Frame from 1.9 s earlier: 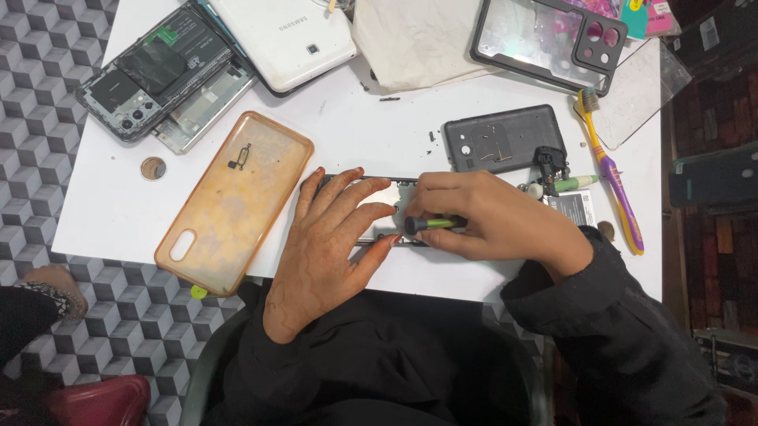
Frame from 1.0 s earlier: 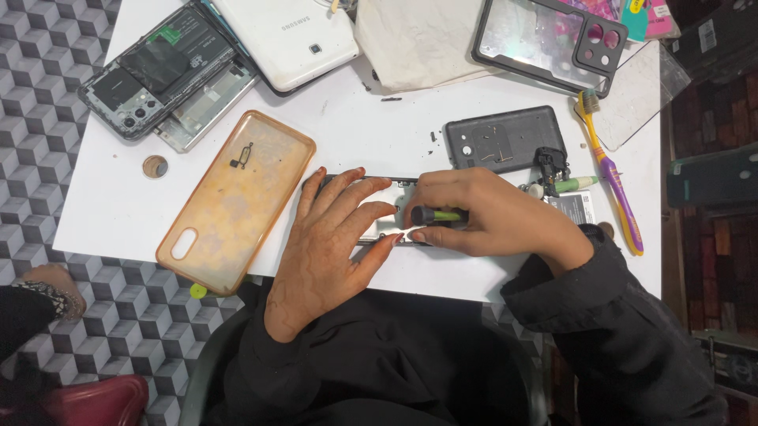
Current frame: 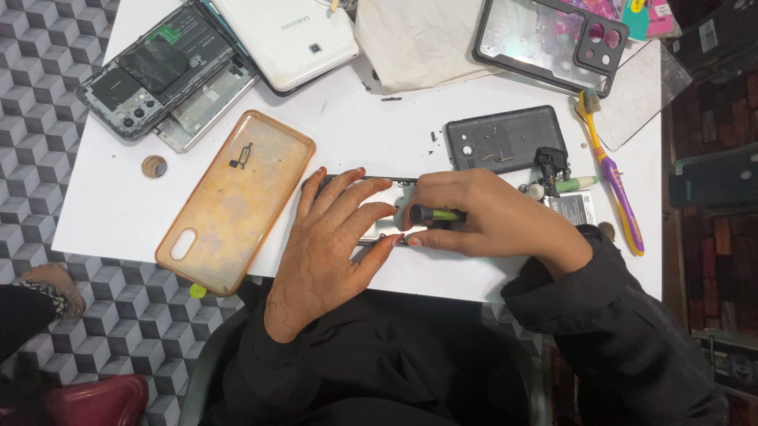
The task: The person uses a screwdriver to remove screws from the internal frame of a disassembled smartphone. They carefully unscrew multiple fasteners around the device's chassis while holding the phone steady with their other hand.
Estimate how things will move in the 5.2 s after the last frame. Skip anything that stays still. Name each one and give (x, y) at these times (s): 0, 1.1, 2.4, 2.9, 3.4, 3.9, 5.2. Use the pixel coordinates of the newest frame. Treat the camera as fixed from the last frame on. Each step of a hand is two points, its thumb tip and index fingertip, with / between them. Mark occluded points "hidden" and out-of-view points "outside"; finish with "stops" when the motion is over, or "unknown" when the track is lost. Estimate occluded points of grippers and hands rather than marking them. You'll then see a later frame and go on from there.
smartphone chassis with silver plate: (384, 212) (384, 212) (383, 211) (382, 211) (384, 212) (385, 211) (365, 171)
green and black screwdriver: (439, 215) (442, 231) (436, 218) (440, 220) (435, 232) (445, 189) (457, 136)
left hand: (392, 240)/(390, 216) (389, 239)/(389, 215) (392, 240)/(390, 215) (393, 241)/(391, 214) (395, 244)/(391, 220) (400, 246)/(384, 203) (354, 186)/(301, 137)
right hand: (415, 247)/(408, 223) (428, 246)/(416, 231) (415, 246)/(415, 224) (424, 243)/(417, 222) (422, 249)/(415, 228) (423, 204)/(424, 186) (417, 153)/(425, 141)

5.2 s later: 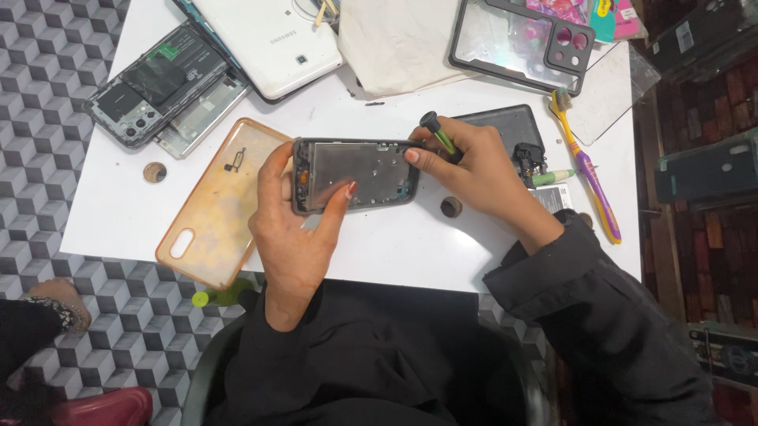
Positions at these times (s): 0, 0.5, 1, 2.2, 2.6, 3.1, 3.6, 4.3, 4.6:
smartphone chassis with silver plate: (356, 175) (359, 180) (361, 185) (308, 162) (290, 160) (337, 204) (377, 221) (383, 221) (387, 224)
green and black screwdriver: (444, 140) (450, 148) (445, 152) (422, 164) (410, 174) (469, 125) (485, 117) (463, 143) (453, 169)
left hand: (346, 189)/(294, 144) (322, 189)/(318, 180) (321, 197)/(323, 192) (301, 187)/(265, 175) (281, 191)/(212, 178) (309, 188)/(280, 160) (350, 199)/(326, 181) (360, 202)/(332, 182) (359, 205)/(336, 186)
right hand: (407, 157)/(414, 146) (411, 163)/(409, 144) (419, 164)/(412, 145) (403, 175)/(408, 156) (406, 181)/(400, 164) (451, 123)/(465, 128) (459, 112)/(451, 124) (431, 164)/(429, 162) (425, 187)/(425, 190)

